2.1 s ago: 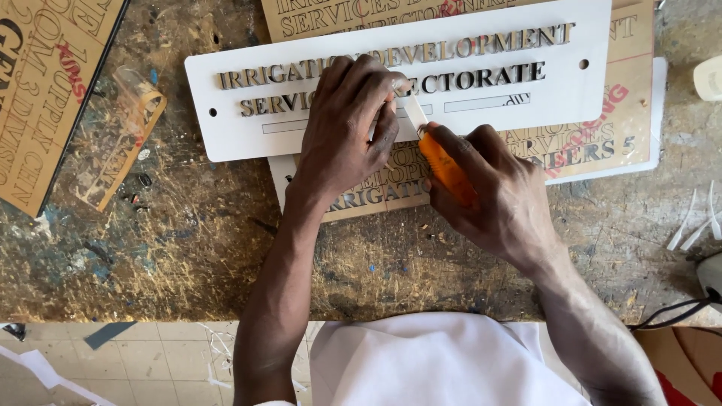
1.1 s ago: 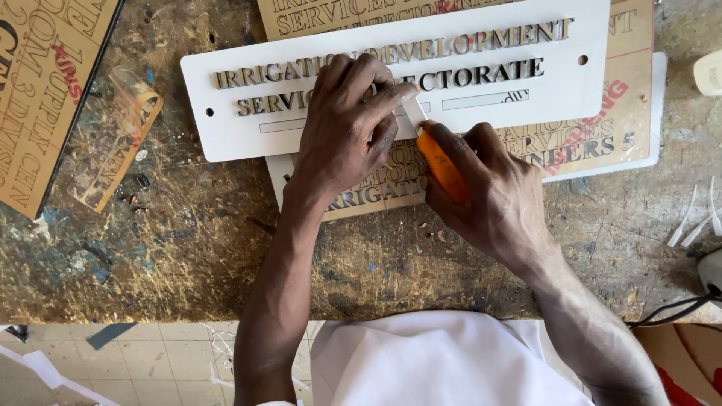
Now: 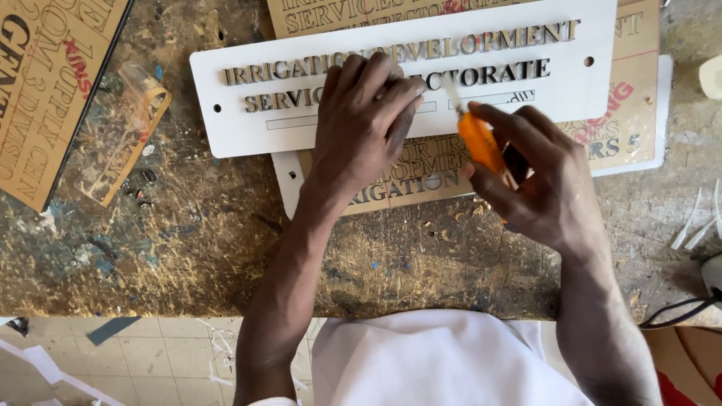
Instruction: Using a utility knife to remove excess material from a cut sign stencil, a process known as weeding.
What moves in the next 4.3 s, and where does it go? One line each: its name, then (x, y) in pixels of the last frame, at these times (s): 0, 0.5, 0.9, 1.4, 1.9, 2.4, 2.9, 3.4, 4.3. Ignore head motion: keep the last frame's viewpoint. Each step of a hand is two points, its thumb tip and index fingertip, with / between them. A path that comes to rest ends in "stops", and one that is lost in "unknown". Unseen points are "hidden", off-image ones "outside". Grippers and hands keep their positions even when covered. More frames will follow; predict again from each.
orange utility knife: (479, 143) (497, 134) (504, 184) (573, 189) (552, 149) (513, 131) (501, 133) (502, 137) (522, 190)
white sign plate with raised letters: (404, 81) (404, 81) (404, 81) (404, 81) (404, 81) (404, 81) (404, 81) (403, 81) (442, 103)
left hand: (419, 100)/(414, 83) (402, 91)/(397, 103) (418, 135)/(424, 96) (415, 158)/(419, 161) (416, 143)/(438, 103) (407, 105)/(408, 68) (411, 110)/(398, 37) (392, 97)/(397, 68) (443, 121)/(445, 87)
right hand: (472, 169)/(478, 112) (482, 154)/(495, 94) (503, 191)/(475, 140) (597, 211)/(552, 153) (565, 153)/(547, 98) (512, 145)/(519, 89) (496, 151)/(506, 100) (506, 138)/(506, 81) (517, 177)/(501, 131)

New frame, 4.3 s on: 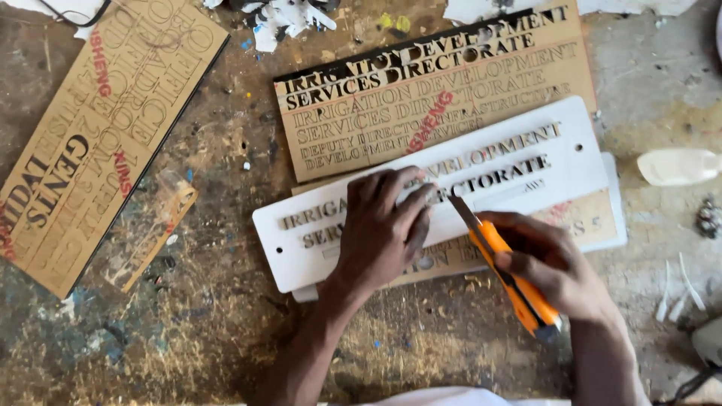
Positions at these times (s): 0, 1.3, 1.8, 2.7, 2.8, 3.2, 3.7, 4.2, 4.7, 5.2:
orange utility knife: (507, 268) (563, 225) (576, 222) (477, 276) (472, 280) (470, 278) (471, 280) (472, 278) (467, 275) (481, 270)
left hand: (431, 208)/(430, 182) (467, 207)/(460, 188) (470, 191)/(464, 187) (417, 214)/(408, 208) (418, 216)/(418, 196) (412, 220)/(421, 194) (417, 216)/(426, 192) (415, 216)/(430, 199) (408, 226)/(427, 196) (436, 209)/(423, 192)
right hand: (499, 258)/(482, 215) (578, 213)/(575, 183) (596, 213)/(589, 182) (468, 254)/(459, 204) (465, 261)/(460, 210) (463, 258)/(458, 212) (462, 257)/(459, 213) (462, 257)/(457, 213) (459, 260)/(456, 213) (477, 255)/(477, 203)

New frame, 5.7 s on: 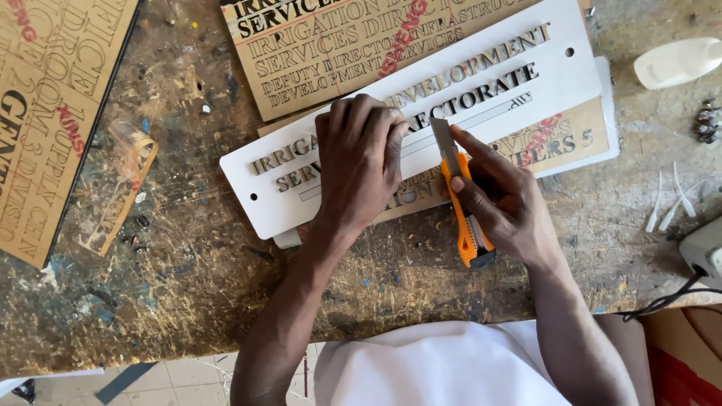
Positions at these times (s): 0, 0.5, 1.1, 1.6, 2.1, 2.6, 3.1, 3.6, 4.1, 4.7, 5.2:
orange utility knife: (463, 196) (462, 196) (463, 197) (462, 177) (457, 169) stops
left hand: (404, 123)/(392, 130) (403, 157)/(409, 139) (397, 172)/(417, 175) (385, 138)/(393, 113) (385, 145)/(399, 115) (391, 146)/(402, 118) (385, 158)/(403, 119) (385, 143)/(396, 118) (384, 153)/(403, 118) (388, 148)/(398, 109) (390, 154)/(405, 120)
right hand: (457, 183)/(456, 127) (456, 182)/(452, 127) (457, 184)/(454, 128) (448, 191)/(439, 144) (444, 182)/(422, 142) (445, 180)/(422, 142) (443, 175)/(425, 137) (444, 184)/(422, 143) stops

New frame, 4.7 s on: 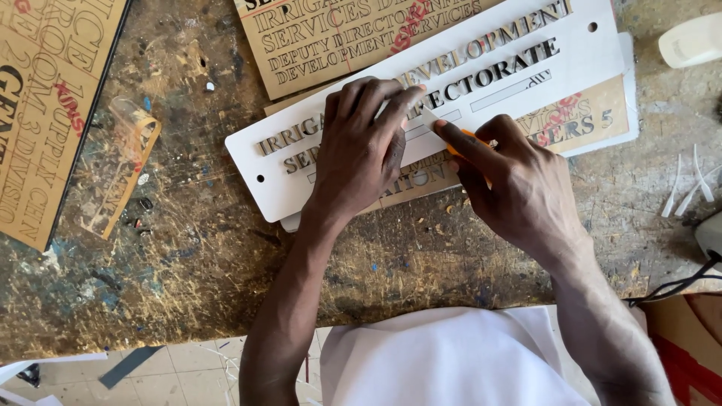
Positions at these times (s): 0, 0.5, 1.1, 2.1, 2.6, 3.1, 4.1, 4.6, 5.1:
orange utility knife: (470, 147) (470, 145) (462, 164) (469, 158) (464, 166) stops
left hand: (401, 128)/(414, 85) (402, 134)/(420, 98) (407, 124)/(404, 112) (416, 124)/(403, 120) (406, 121)/(408, 106) (407, 122)/(409, 106) (409, 131)/(416, 110) (406, 131)/(416, 105) (409, 122)/(410, 105)
right hand: (459, 161)/(439, 121) (458, 159)/(439, 121) (450, 173)/(433, 130) (455, 174)/(441, 125) (453, 173)/(436, 128) (453, 169)/(434, 129) stops

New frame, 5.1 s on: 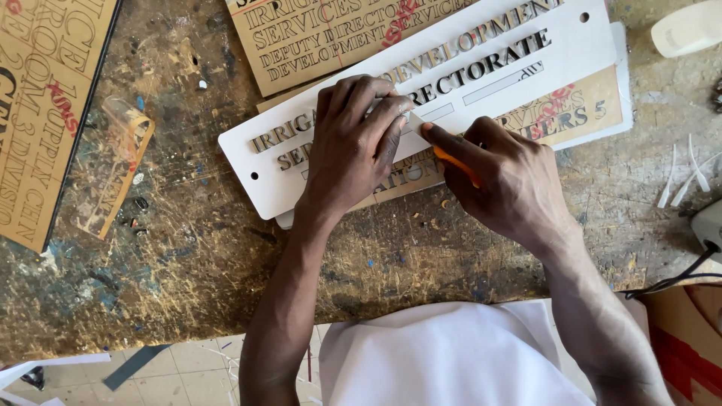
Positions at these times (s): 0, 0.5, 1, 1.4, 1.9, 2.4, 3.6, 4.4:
orange utility knife: (453, 161) (453, 159) (445, 148) (443, 148) (439, 145) (441, 156) (514, 143) (612, 185)
left hand: (402, 117)/(402, 101) (404, 124)/(410, 104) (397, 115)/(410, 101) (405, 115)/(410, 105) (402, 116)/(412, 104) (398, 115)/(404, 111) (430, 143)/(418, 132) outside/(714, 209)
right hand: (451, 162)/(427, 123) (449, 159)/(428, 124) (444, 154)/(428, 120) (450, 158)/(429, 125) (454, 157)/(435, 122) (453, 167)/(428, 138) (503, 156)/(509, 109) (691, 331)/(692, 290)

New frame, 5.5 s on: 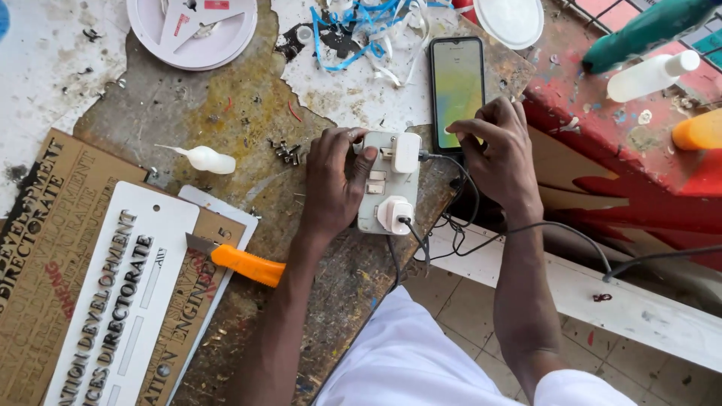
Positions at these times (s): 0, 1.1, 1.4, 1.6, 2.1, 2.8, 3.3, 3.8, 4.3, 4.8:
orange utility knife: (243, 263) (243, 263) (243, 263) (243, 263) (243, 263) (245, 275) (207, 282) (230, 271) (368, 263) (528, 156)
left hand: (373, 150)/(366, 133) (369, 149)/(366, 132) (369, 151)/(365, 135) (371, 155)/(365, 140) (366, 164)/(364, 143) (187, 281)/(203, 266) (84, 356)/(80, 335) (173, 335)/(91, 307) (315, 267)/(303, 229) (410, 118)/(408, 95)
right hand: (461, 132)/(453, 131) (471, 123)/(460, 117) (476, 122)/(466, 116) (507, 131)/(501, 125) (478, 357)/(542, 355) (259, 297)/(228, 261) (200, 316)/(173, 282) (221, 301)/(205, 262) (341, 297)/(343, 235) (494, 167)/(512, 122)

